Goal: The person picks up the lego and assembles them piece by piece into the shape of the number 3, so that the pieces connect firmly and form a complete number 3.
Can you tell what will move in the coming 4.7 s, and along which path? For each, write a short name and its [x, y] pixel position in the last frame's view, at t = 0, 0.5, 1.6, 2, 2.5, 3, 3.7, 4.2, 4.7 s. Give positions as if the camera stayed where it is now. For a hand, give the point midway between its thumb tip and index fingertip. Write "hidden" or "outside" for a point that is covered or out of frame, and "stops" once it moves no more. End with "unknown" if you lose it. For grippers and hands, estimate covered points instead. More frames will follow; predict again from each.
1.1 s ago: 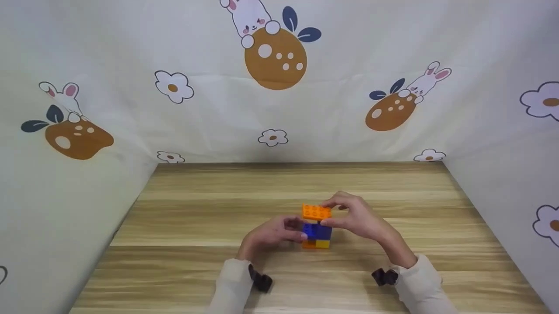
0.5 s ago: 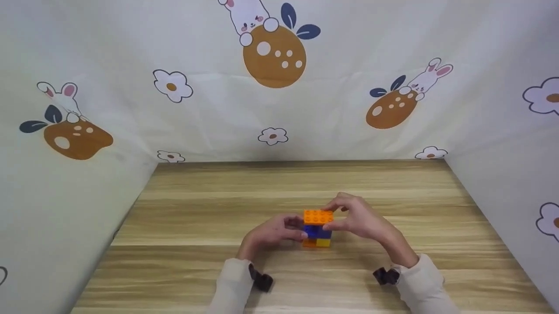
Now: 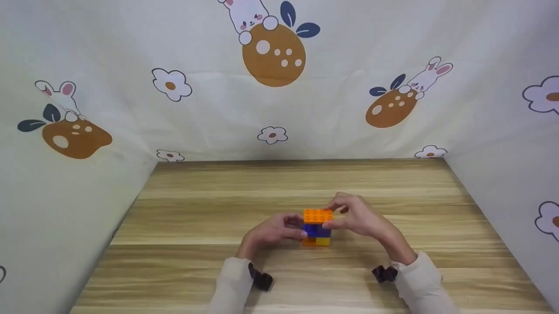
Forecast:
flat orange lego plate: [318, 215] [317, 217] [317, 217] [318, 217] [317, 216] [315, 205] [309, 183] [315, 184] [313, 191]
blue, yellow and orange lego stack: [317, 234] [317, 235] [317, 235] [317, 235] [317, 235] [314, 228] [314, 209] [318, 209] [317, 213]
left hand: [305, 231] [304, 232] [305, 232] [304, 232] [304, 231] [300, 222] [297, 206] [302, 215] [303, 220]
right hand: [318, 221] [318, 224] [320, 224] [320, 224] [320, 223] [316, 207] [317, 197] [321, 198] [320, 211]

